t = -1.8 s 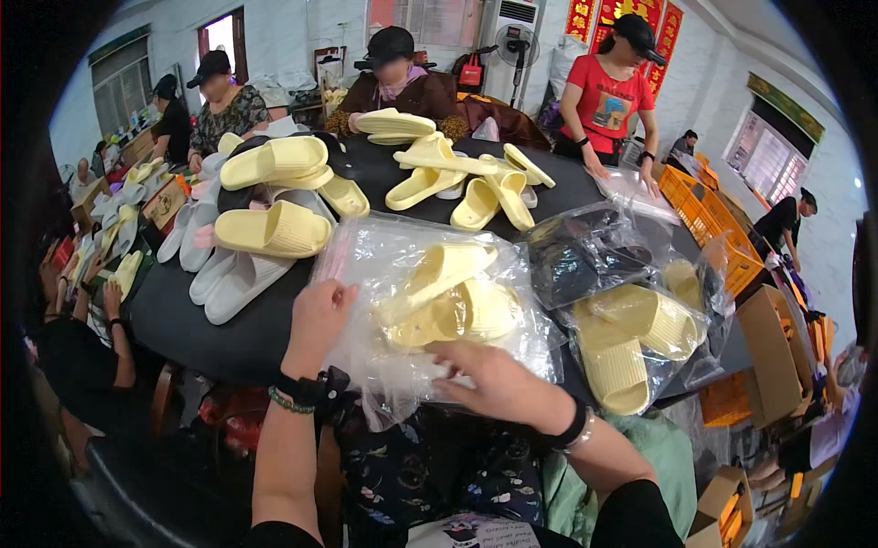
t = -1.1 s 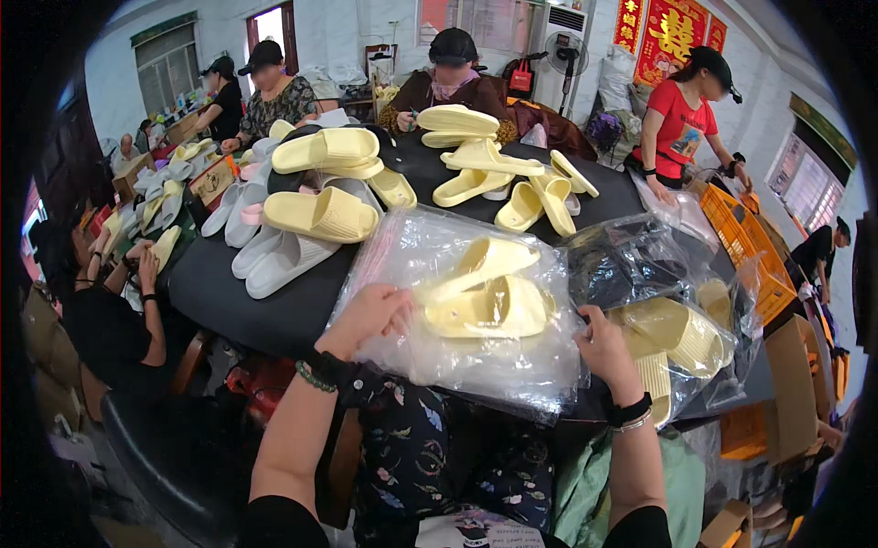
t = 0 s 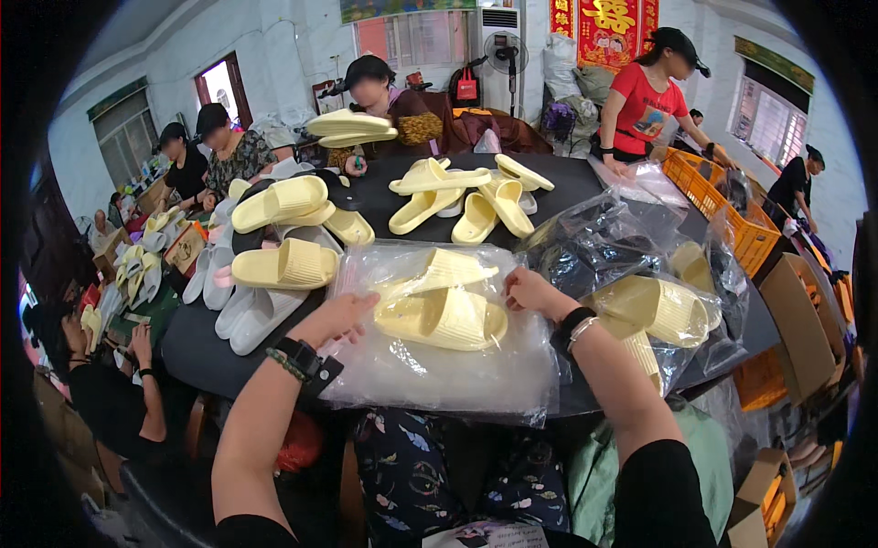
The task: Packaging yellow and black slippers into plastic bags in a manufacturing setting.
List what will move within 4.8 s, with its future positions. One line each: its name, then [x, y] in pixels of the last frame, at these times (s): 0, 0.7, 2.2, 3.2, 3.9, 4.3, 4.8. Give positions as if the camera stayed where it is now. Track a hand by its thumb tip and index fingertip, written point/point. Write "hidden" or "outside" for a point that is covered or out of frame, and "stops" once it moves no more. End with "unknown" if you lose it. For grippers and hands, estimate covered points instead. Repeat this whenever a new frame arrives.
pair of yellow slippers: [442, 303] [445, 300] [450, 316] [447, 320] [450, 318] [459, 313] [455, 313]
clear plastic bag: [436, 304] [440, 302] [431, 316] [436, 317] [426, 319] [435, 316] [430, 312]
left hand: [376, 297]/[364, 308] [358, 271]/[374, 297] [395, 267]/[372, 282] [371, 301]/[355, 280] [350, 257]/[348, 254] [348, 277]/[333, 245] [343, 270]/[334, 242]
right hand: [514, 292]/[504, 283] [519, 272]/[529, 250] [514, 297]/[518, 307] [509, 303]/[510, 311] [520, 299]/[519, 311] [525, 298]/[524, 311] [527, 289]/[527, 300]

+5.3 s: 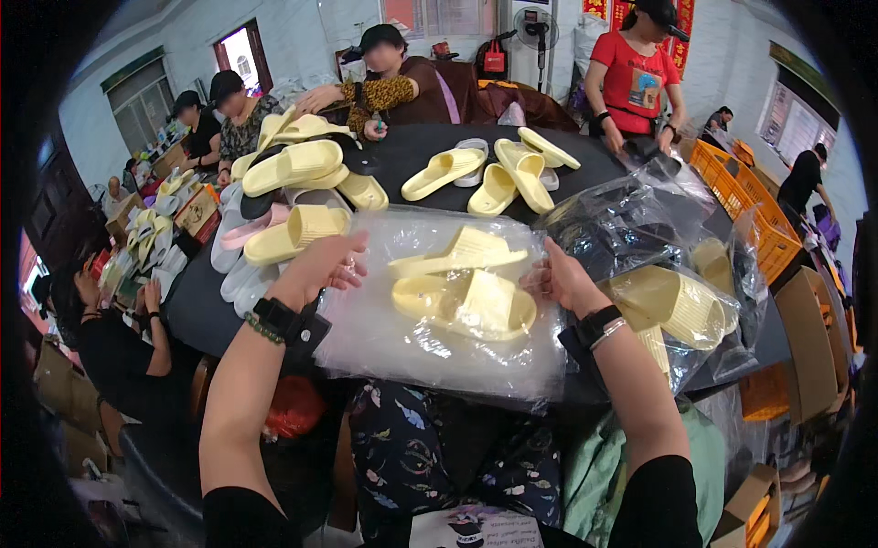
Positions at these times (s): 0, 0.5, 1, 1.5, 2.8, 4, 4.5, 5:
pair of yellow slippers: [464, 286] [462, 285] [460, 289] [460, 289] [467, 295] [393, 268] [303, 192] [459, 306]
clear plastic bag: [450, 282] [444, 282] [445, 293] [445, 293] [449, 291] [448, 294] [431, 291] [431, 291]
left hand: [360, 232]/[362, 254] [353, 250]/[355, 249] [347, 272]/[352, 256] [359, 262]/[370, 259] [468, 299]/[501, 291] [394, 267]/[405, 244] [291, 190]/[289, 187] [458, 288]/[457, 284]
right hand: [546, 240]/[535, 264] [533, 239]/[531, 244] [523, 271]/[537, 230] [524, 361]/[528, 274] [516, 368]/[522, 283] [512, 363]/[526, 280] stops

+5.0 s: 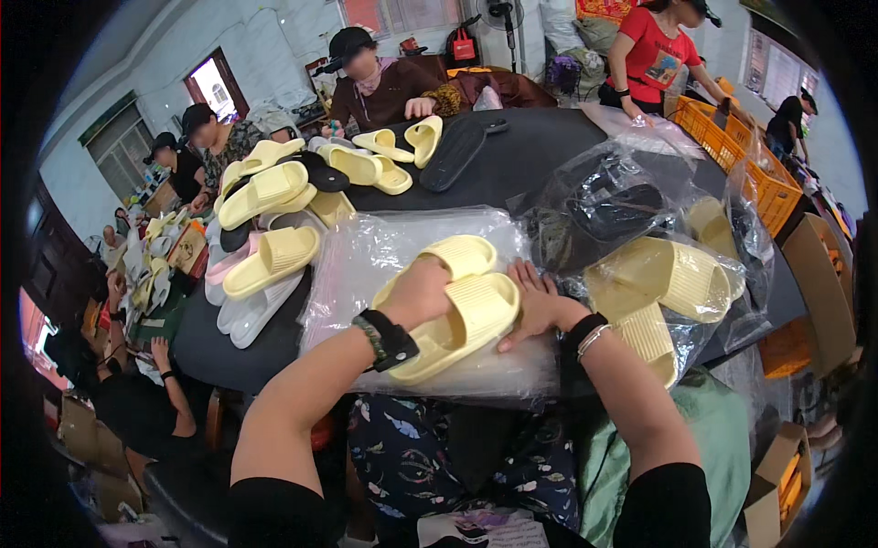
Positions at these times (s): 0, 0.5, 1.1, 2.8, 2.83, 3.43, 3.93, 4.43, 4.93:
pair of yellow slippers: [447, 307] [357, 295] [353, 300] [216, 285] [216, 285] [216, 285] hidden hidden hidden
left hand: [444, 288]/[443, 284] [351, 280]/[341, 280] [346, 287]/[340, 284] [533, 275]/[526, 244] [554, 262]/[548, 233] [473, 290]/[452, 262] [463, 294]/[443, 263] [472, 294]/[455, 264] [471, 294]/[452, 264]
right hand: [506, 357]/[515, 268] [510, 355]/[520, 265] [511, 371]/[505, 297] [506, 385]/[509, 318] [508, 385]/[511, 320] [510, 384]/[508, 314] [582, 279]/[583, 225] [655, 231]/[692, 173] [690, 155]/[684, 155]

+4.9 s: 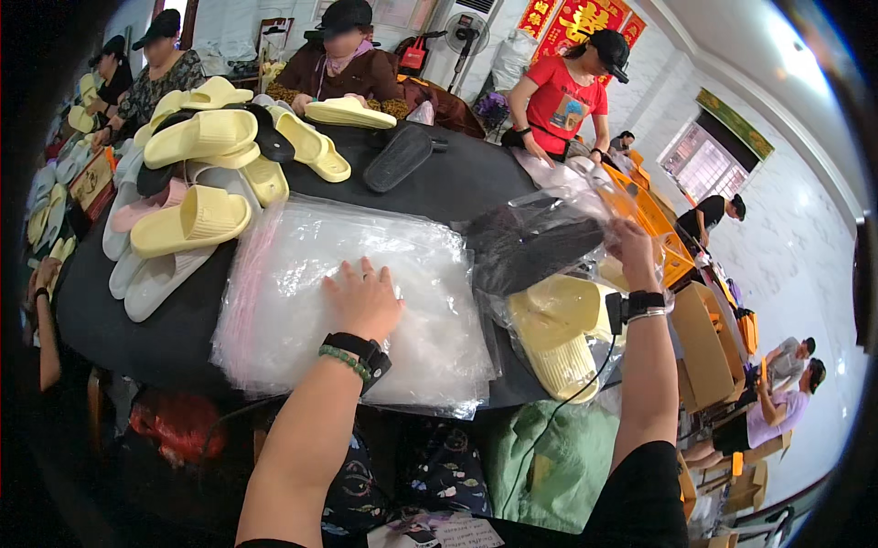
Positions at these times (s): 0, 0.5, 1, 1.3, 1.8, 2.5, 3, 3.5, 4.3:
black slippers in clear bag: [538, 238] [578, 221] [475, 225] [382, 281] [372, 278] [378, 265] [459, 195] [471, 202] [467, 228]
left hand: [396, 301]/[379, 268] [405, 298]/[387, 267] [311, 197]/[332, 196] [275, 246]/[259, 231] [230, 284]/[218, 266] [259, 322]/[251, 311] [339, 363]/[346, 313] [373, 372]/[375, 337] [365, 376]/[378, 354]
right hand: [617, 221]/[610, 219] [664, 143]/[649, 130] [566, 111]/[551, 101] [417, 200]/[427, 156] [401, 333]/[387, 305] [410, 326]/[406, 298] [496, 266]/[519, 243] [504, 273]/[524, 254] [499, 291]/[515, 275]

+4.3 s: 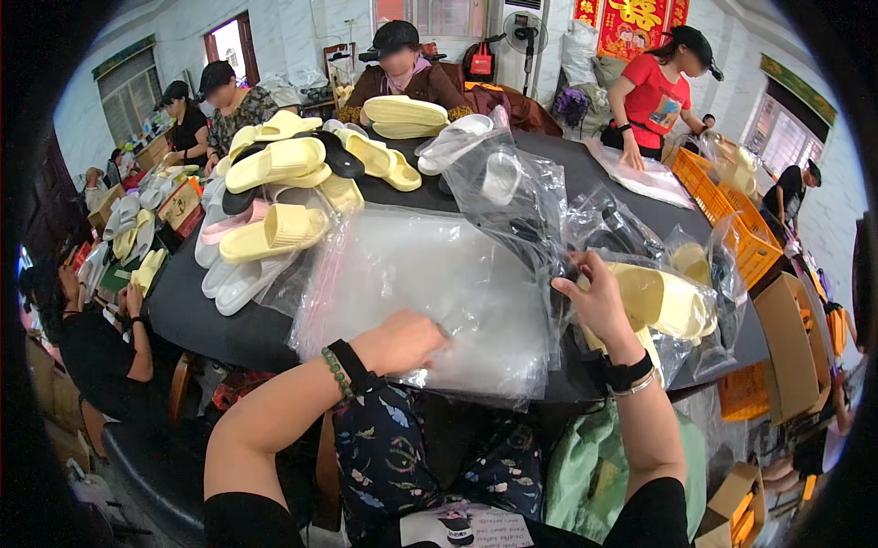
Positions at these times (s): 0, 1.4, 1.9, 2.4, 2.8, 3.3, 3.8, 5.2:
black slippers in clear bag: [524, 222] [538, 215] [568, 191] [448, 238] [442, 282] [441, 287] [442, 290] [447, 299]
left hand: [428, 365]/[443, 345] [454, 314]/[449, 315] [509, 343]/[508, 337] [458, 369]/[455, 341] [362, 303]/[348, 280] [357, 284]/[348, 262] [339, 288]/[331, 269] [316, 299]/[313, 277]
right hand: [556, 282]/[573, 265] [561, 283]/[576, 270] [588, 258]/[606, 245] [476, 301]/[476, 263] [493, 325]/[495, 281] [519, 354]/[531, 317] [524, 356]/[535, 322] outside

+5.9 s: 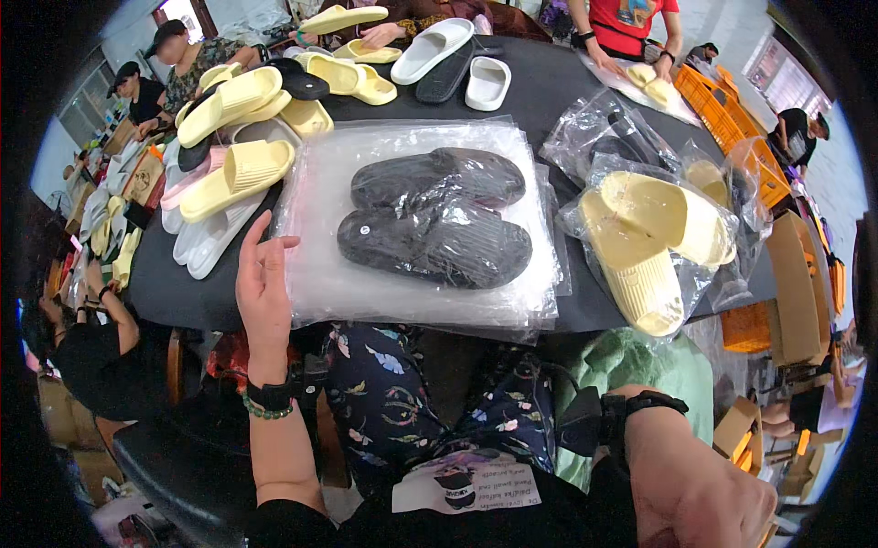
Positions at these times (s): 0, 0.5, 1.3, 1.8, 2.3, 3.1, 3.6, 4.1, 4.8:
left hand: [275, 242]/[272, 215] [274, 242]/[272, 215] [274, 244]/[270, 217] [281, 237]/[274, 212] [284, 167]/[304, 182] [317, 114]/[329, 105] [300, 171]/[315, 172] [341, 231]/[375, 164] [385, 218]/[437, 178]
right hand: outside outside outside outside [582, 345]/[590, 344] [507, 215]/[506, 153] [521, 255]/[512, 168] [524, 270]/[508, 173] [520, 274]/[514, 176]

